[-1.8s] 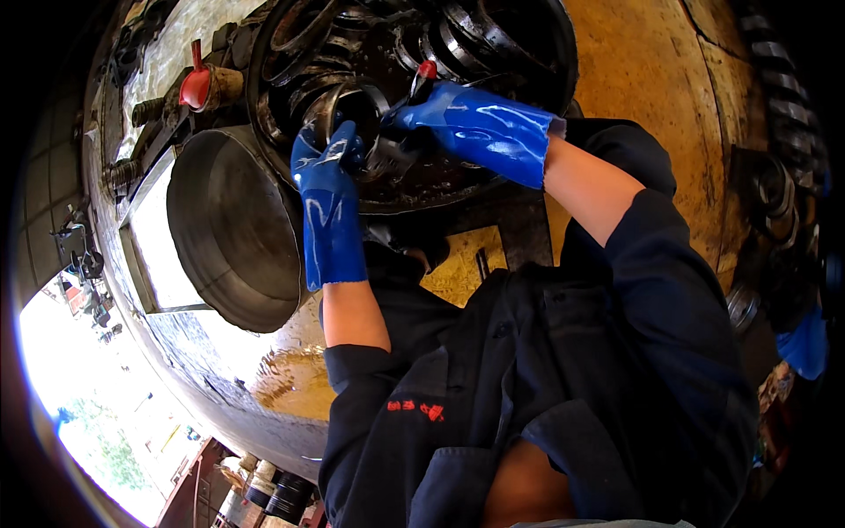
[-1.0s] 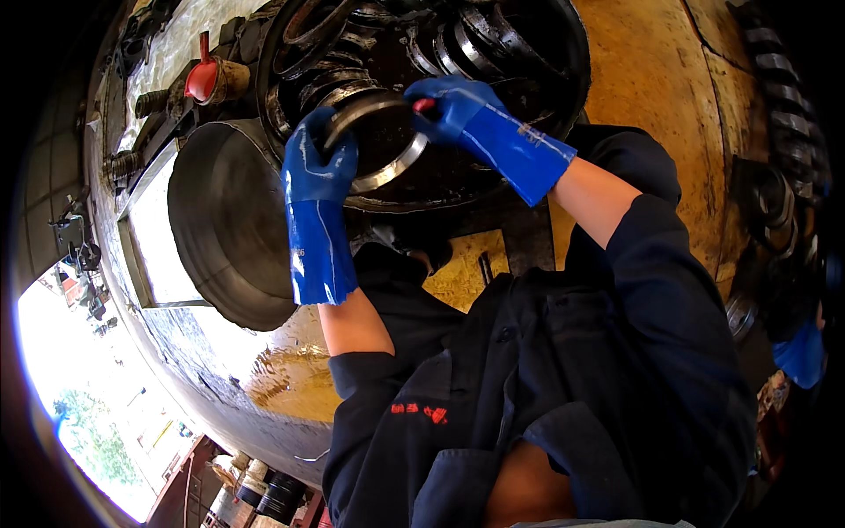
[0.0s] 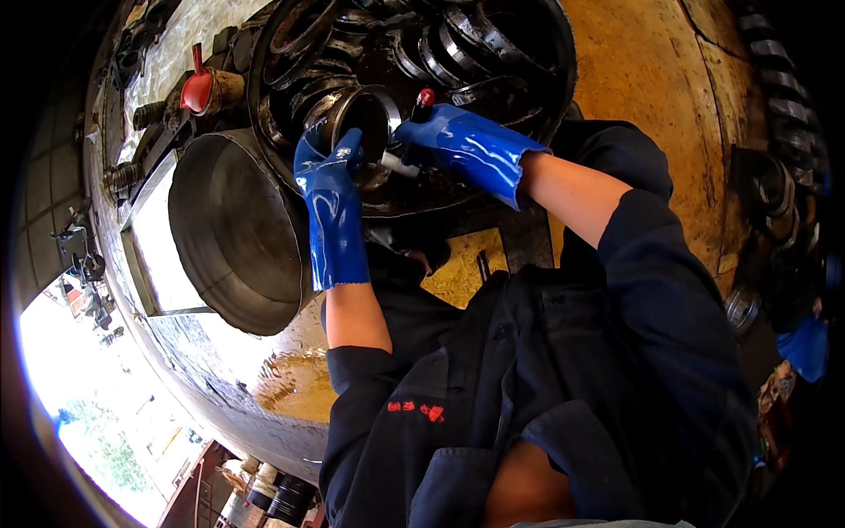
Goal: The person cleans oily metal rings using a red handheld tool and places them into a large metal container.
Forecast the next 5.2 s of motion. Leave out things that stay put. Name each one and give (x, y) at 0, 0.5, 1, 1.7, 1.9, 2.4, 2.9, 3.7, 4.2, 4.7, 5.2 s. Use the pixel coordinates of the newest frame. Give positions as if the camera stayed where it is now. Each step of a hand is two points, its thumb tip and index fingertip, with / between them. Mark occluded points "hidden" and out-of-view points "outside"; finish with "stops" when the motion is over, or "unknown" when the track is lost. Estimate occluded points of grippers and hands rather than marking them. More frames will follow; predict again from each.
brush with red-tipped handle: (415, 121) (409, 113) (392, 135) (428, 65) (405, 82) (454, 52) (415, 109) (442, 195) (491, 59) (437, 78) (453, 98)
shiny metal ring: (362, 132) (356, 143) (366, 143) (356, 135) (368, 144) (355, 132) (371, 149) (383, 145) (411, 115) (331, 124) (322, 119)
left hand: (361, 132)/(338, 122) (355, 134)/(334, 129) (357, 136)/(338, 127) (367, 146)/(353, 132) (377, 147)/(370, 133) (341, 153)/(327, 141) (367, 154)/(354, 144) (339, 129)/(365, 119) (335, 113)/(351, 103) (274, 148)/(279, 135) (266, 142)/(279, 131)
right hand: (399, 139)/(404, 142) (403, 126)/(407, 115) (397, 142)/(379, 123) (409, 83)/(422, 91) (385, 99)/(393, 104) (430, 54)/(433, 75) (414, 122)/(430, 114) (448, 196)/(421, 181) (452, 72)/(454, 74) (444, 60)/(434, 61) (419, 112)/(424, 117)

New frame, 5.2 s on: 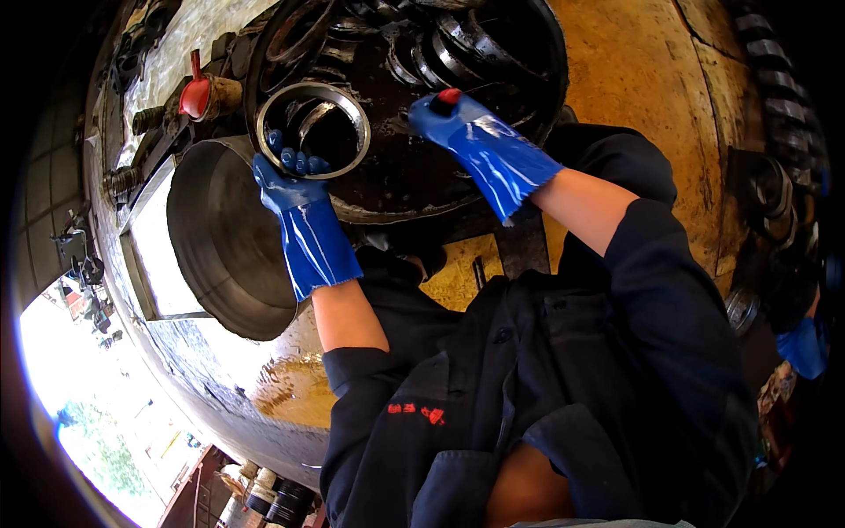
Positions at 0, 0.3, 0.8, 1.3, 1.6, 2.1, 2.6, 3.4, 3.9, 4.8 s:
brush with red-tipped handle: (441, 107) (409, 112) (402, 119) (410, 124) (411, 97) (413, 99) (425, 126) (421, 98) (420, 96) hidden
shiny metal ring: (313, 131) (318, 128) (360, 140) (362, 131) (322, 131) (327, 121) (347, 129) (359, 131) stops
left hand: (258, 155)/(272, 143) (261, 149)/(286, 131) (309, 133)/(329, 127) (316, 134)/(327, 126) (271, 140)/(294, 127) (264, 145)/(295, 122) (318, 140)/(327, 131) (342, 157)/(343, 161) (343, 155)/(346, 158) (345, 154)/(346, 154)
right hand: (408, 122)/(413, 126) (399, 110)/(390, 112) (378, 123)/(368, 97) (398, 127)/(405, 139) (401, 105)/(408, 115) (395, 100)/(407, 104) (405, 113)/(416, 117) (408, 100)/(417, 104) stops

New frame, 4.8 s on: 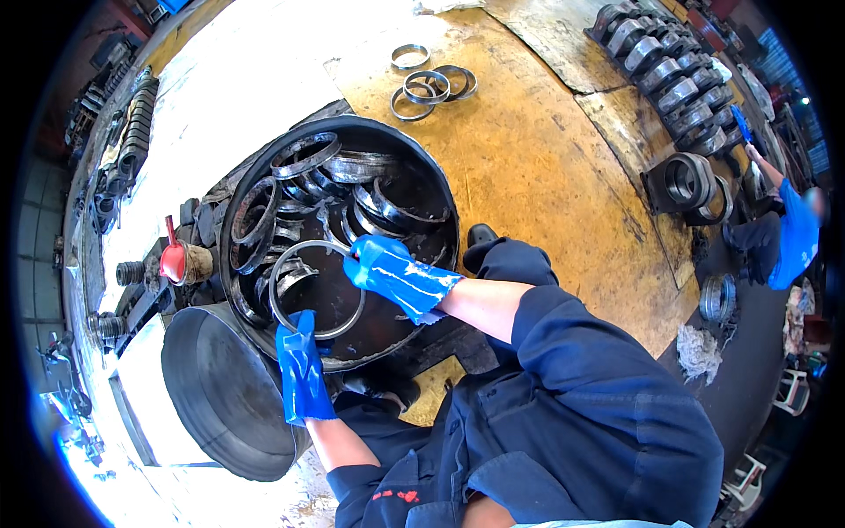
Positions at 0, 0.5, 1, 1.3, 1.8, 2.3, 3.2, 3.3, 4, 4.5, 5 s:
brush with red-tipped handle: hidden hidden hidden hidden hidden hidden (361, 301) (367, 299) (382, 225) (378, 223) (368, 274)
shiny metal ring: (317, 289) (317, 290) (316, 290) (315, 296) (252, 269) (426, 71) (394, 119) stops
left hand: (310, 314)/(311, 313) (309, 313)/(311, 314) (309, 314)/(312, 316) (312, 321)/(313, 319) (254, 299)/(271, 305) (364, 97)/(370, 109) (374, 323)/(368, 321) (376, 321)/(371, 318) (350, 329)/(340, 321) (332, 300)/(307, 286) (286, 304)/(274, 293)
right hand: (349, 260)/(356, 262) (349, 260)/(357, 261) (349, 261)/(357, 262) (348, 264)/(356, 264) (354, 272)/(362, 273) (355, 281)/(364, 284) (359, 317)/(356, 303) (362, 320)/(361, 305) (349, 242)/(363, 242) (361, 227)/(368, 229) (360, 287)/(369, 287)

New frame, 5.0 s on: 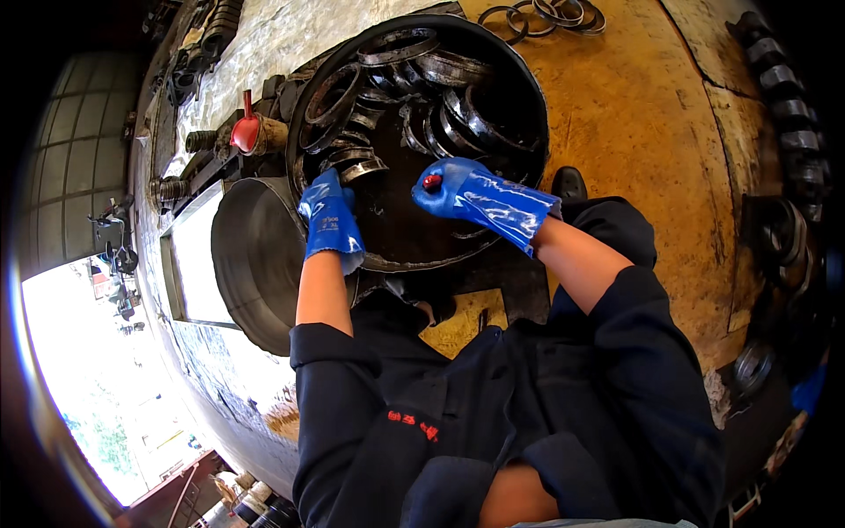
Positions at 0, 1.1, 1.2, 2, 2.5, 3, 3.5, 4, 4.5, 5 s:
brush with red-tipped handle: (432, 183) (371, 194) (426, 146) (410, 179) (397, 191) (410, 234) (413, 192) (427, 166) (391, 218) (411, 193)
oily metal ring: (360, 178) (377, 233) (408, 206) (384, 229) (384, 232) (386, 230) (377, 213) (363, 222) (371, 223) (379, 209)
left hand: (343, 192)/(335, 179) (362, 227)/(362, 232) (376, 215)/(373, 222) (370, 227)/(363, 233) (362, 202)/(376, 216) (378, 213)/(377, 228) (358, 212)/(354, 224) (339, 218)/(344, 227) (355, 215)/(348, 226) (371, 206)/(360, 215)
right hand: (418, 195)/(430, 197) (365, 196)/(372, 201) (413, 145)/(411, 145) (406, 176)/(414, 179) (386, 202)/(391, 204) (410, 247)/(398, 245) (398, 210)/(408, 222) (406, 177)/(407, 173) (386, 213)/(370, 196) (412, 214)/(400, 213)

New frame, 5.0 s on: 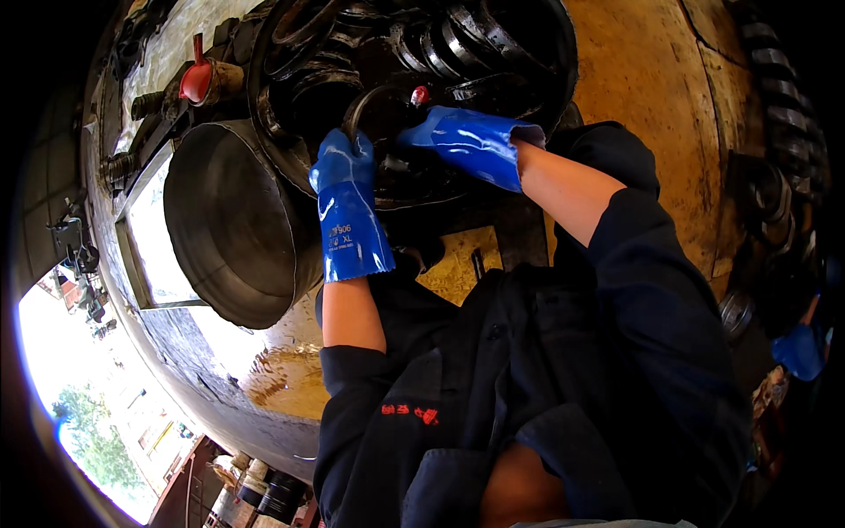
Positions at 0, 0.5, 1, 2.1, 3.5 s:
brush with red-tipped handle: (412, 116) (389, 135) (391, 152) (407, 109) (395, 123)
oily metal ring: (383, 131) (376, 130) (376, 154) (382, 125) (372, 127)
right hand: (413, 140)/(397, 140) (398, 155)/(405, 152) (390, 107)/(362, 112) (405, 124)/(406, 119) (394, 136)/(398, 128)

